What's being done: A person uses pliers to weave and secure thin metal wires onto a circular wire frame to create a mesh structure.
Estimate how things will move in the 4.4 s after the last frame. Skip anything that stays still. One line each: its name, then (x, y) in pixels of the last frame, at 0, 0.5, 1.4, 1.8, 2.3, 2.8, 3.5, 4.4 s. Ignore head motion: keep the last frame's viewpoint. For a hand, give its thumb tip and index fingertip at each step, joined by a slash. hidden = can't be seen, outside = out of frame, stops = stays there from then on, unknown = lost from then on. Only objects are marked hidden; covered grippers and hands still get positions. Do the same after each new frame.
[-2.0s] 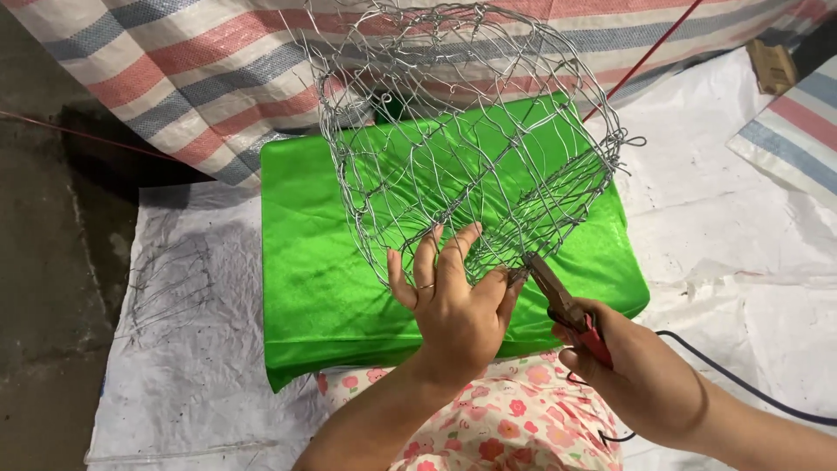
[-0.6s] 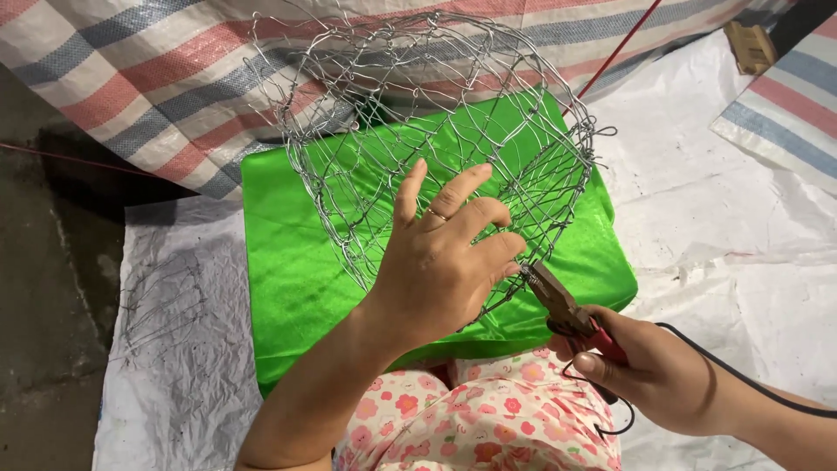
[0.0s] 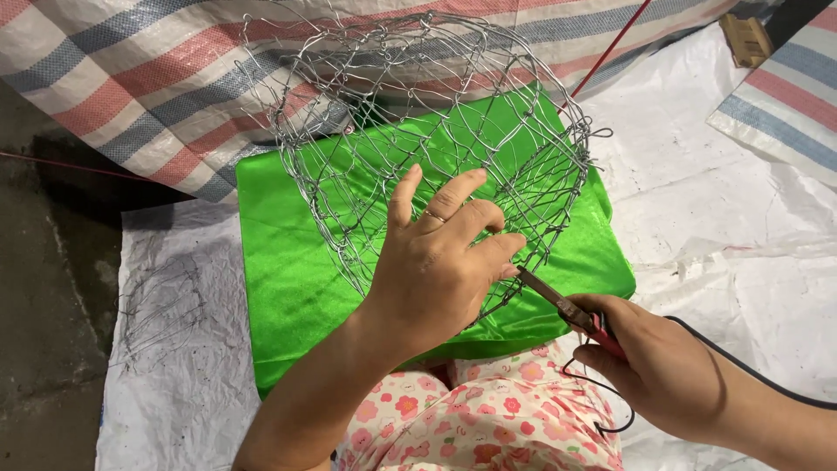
silver wire mesh basket: (432, 157) (428, 159) (451, 155) (443, 160) (444, 152) (451, 152) (471, 160) (425, 144)
red-handled pliers: (578, 318) (578, 325) (598, 327) (591, 334) (534, 308) (544, 306) (627, 341) (536, 332)
left hand: (513, 260)/(515, 243) (518, 252)/(510, 251) (531, 254)/(518, 253) (502, 260)/(506, 266) (490, 254)/(488, 261) (501, 255)/(496, 251) (565, 263)/(552, 274) (469, 281)/(463, 266)
right hand: (583, 359)/(575, 307) (577, 367)/(573, 355) (620, 371)/(643, 392) (604, 378)/(594, 384) (537, 347)/(518, 305) (547, 341)/(530, 281) (641, 376)/(656, 391) (545, 368)/(522, 337)

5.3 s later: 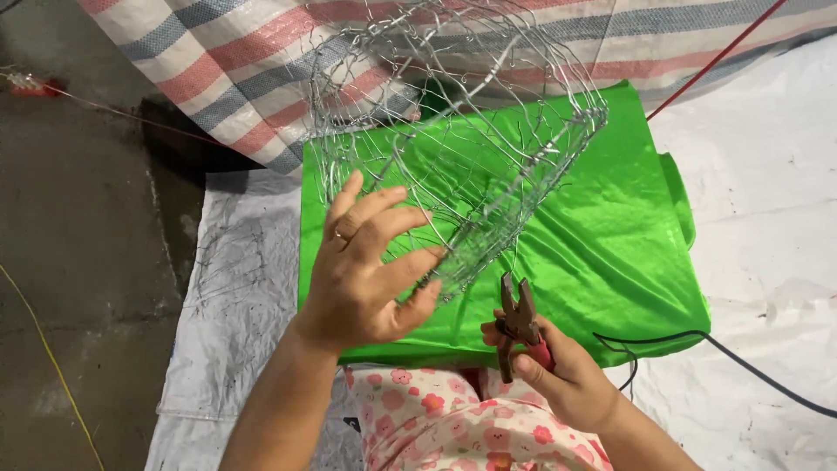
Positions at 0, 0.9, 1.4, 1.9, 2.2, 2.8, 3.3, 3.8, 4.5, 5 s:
silver wire mesh basket: (451, 141) (447, 140) (462, 140) (413, 161) (419, 166) (427, 167) (436, 182) (433, 206) (430, 216) (429, 220)
red-handled pliers: (521, 330) (557, 313) (609, 307) (584, 301) (576, 296) (542, 303) (523, 333) (510, 352) (543, 402) (491, 404)
left hand: (439, 275)/(437, 256) (392, 214)/(395, 196) (357, 213)/(366, 201) (278, 263)/(282, 261) (285, 260)/(290, 261) (325, 274)/(297, 218) (382, 250)/(369, 205) (411, 258)/(378, 258) (414, 310)/(433, 277) (451, 334)/(437, 298)
right hand: (517, 362)/(499, 318) (550, 334)/(543, 298) (601, 320)/(591, 284) (579, 317)/(556, 278) (554, 318)/(540, 260) (532, 324)/(517, 290) (509, 356)/(495, 322) (497, 379)/(483, 350) (543, 445)/(509, 399) (519, 448)/(465, 428)

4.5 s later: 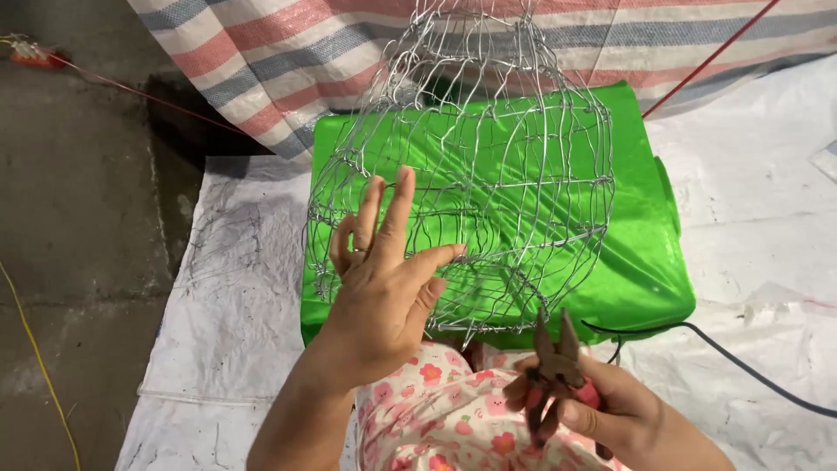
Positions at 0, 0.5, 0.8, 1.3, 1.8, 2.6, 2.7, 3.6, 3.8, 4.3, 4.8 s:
silver wire mesh basket: (460, 190) (458, 194) (456, 199) (466, 217) (480, 224) (469, 240) (467, 244) (479, 245) (486, 242) (493, 147) (449, 141)
red-handled pliers: (560, 373) (506, 379) (545, 380) (655, 304) (670, 309) (620, 339) (619, 345) (621, 341) (623, 348) (699, 279) (597, 245)
left hand: (441, 280)/(460, 249) (478, 303)/(461, 271) (467, 313)/(463, 282) (463, 313)/(448, 315) (481, 344)/(460, 298) (520, 285)/(493, 249) (510, 275)/(477, 248) (499, 210)/(483, 184) (481, 195)/(481, 181) (436, 154)/(408, 166) (456, 167)/(449, 170)
right hand: (561, 413)/(525, 372) (538, 415)/(482, 400) (556, 423)/(498, 388) (630, 324)/(606, 279) (637, 325)/(606, 281) (585, 368)/(565, 315) (586, 372)/(565, 322) (585, 356)/(566, 316) (574, 367)/(560, 326) (646, 281)/(642, 237) (584, 254)/(602, 238)

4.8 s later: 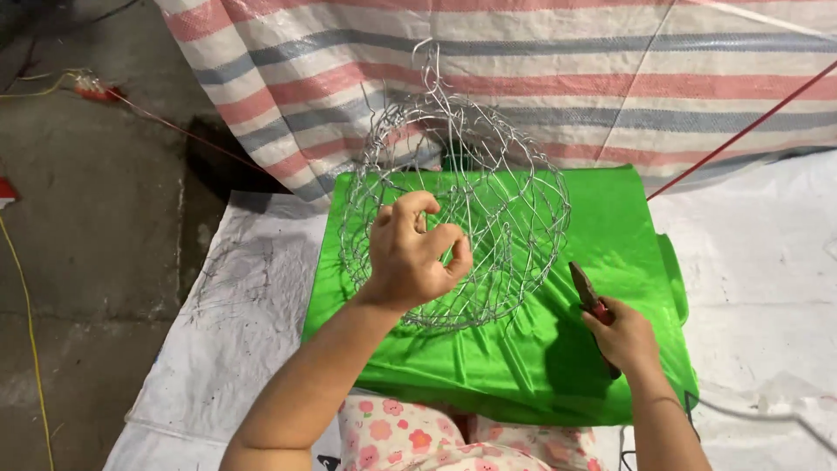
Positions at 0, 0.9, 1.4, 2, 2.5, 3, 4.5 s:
silver wire mesh basket: (455, 209) (447, 212) (449, 211) (449, 213) (442, 209) (440, 209) (444, 192)
left hand: (460, 233)/(453, 235) (458, 253)/(460, 251) (456, 256)/(461, 252) (460, 255)/(467, 252) (460, 253)/(471, 245) (462, 244)/(477, 230) (447, 177)/(452, 178)
right hand: (582, 319)/(602, 304) (475, 245)/(475, 237) (488, 237)/(485, 217) (486, 238)/(483, 213) (496, 265)/(490, 214) (485, 253)/(483, 217) (474, 212)/(472, 191)

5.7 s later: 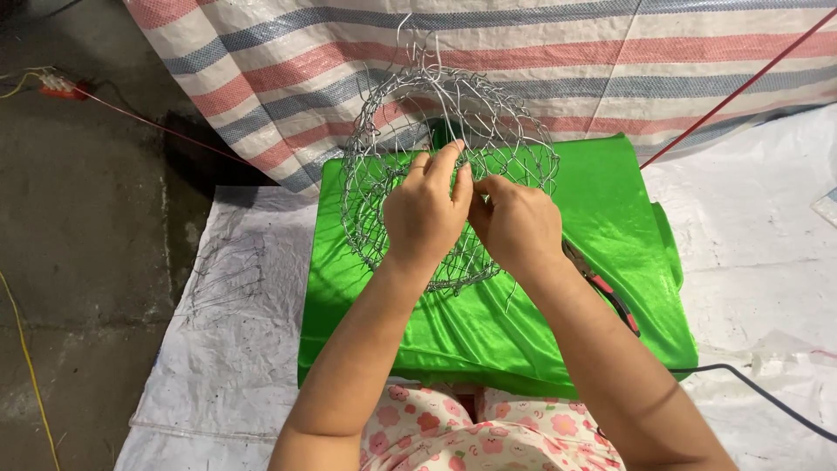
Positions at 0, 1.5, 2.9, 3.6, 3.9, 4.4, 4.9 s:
silver wire mesh basket: (449, 179) (456, 169) (459, 161) (461, 157) (462, 161) (452, 165) (445, 164)
left hand: (465, 167)/(459, 147) (458, 175)/(469, 157) (467, 146)/(471, 133) (469, 146)/(466, 151) (470, 145)/(467, 155) (461, 139)/(453, 154) (453, 134)/(452, 152)
right hand: (477, 198)/(482, 195) (506, 161)/(504, 146) (482, 174)/(489, 176) (489, 173)/(490, 172) (488, 153)/(473, 159) (476, 153)/(472, 169) (474, 161)/(475, 176)

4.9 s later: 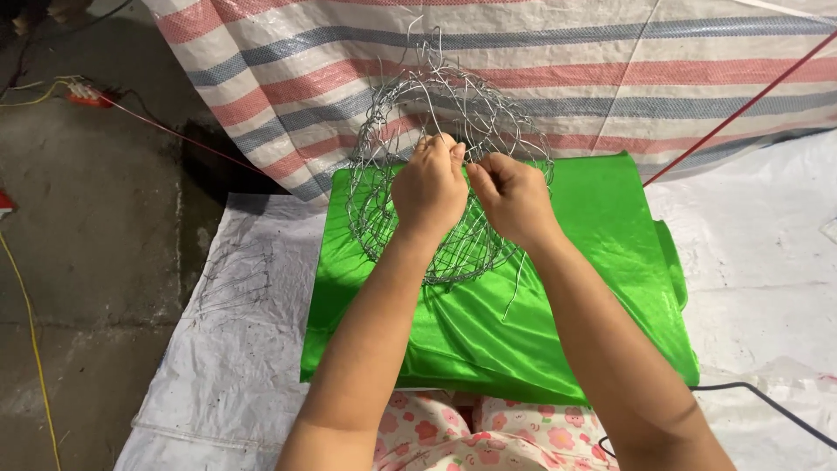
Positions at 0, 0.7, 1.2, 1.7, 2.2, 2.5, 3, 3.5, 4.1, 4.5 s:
left hand: (456, 145)/(455, 162) (452, 145)/(453, 166) (461, 149)/(457, 161) (462, 179)/(461, 144) (478, 220)/(471, 206) (485, 226)/(476, 222) (475, 230)/(464, 232) (474, 232)/(460, 233) (472, 231)/(461, 230) (471, 228)/(462, 225)
right hand: (475, 172)/(476, 186) (483, 216)/(476, 223) (467, 227)/(483, 191) (476, 217)/(475, 188) (476, 214)/(473, 188) (484, 217)/(479, 199) (472, 203)/(481, 199) (464, 204)/(471, 199) (479, 193)/(477, 195) (476, 199)/(472, 190)

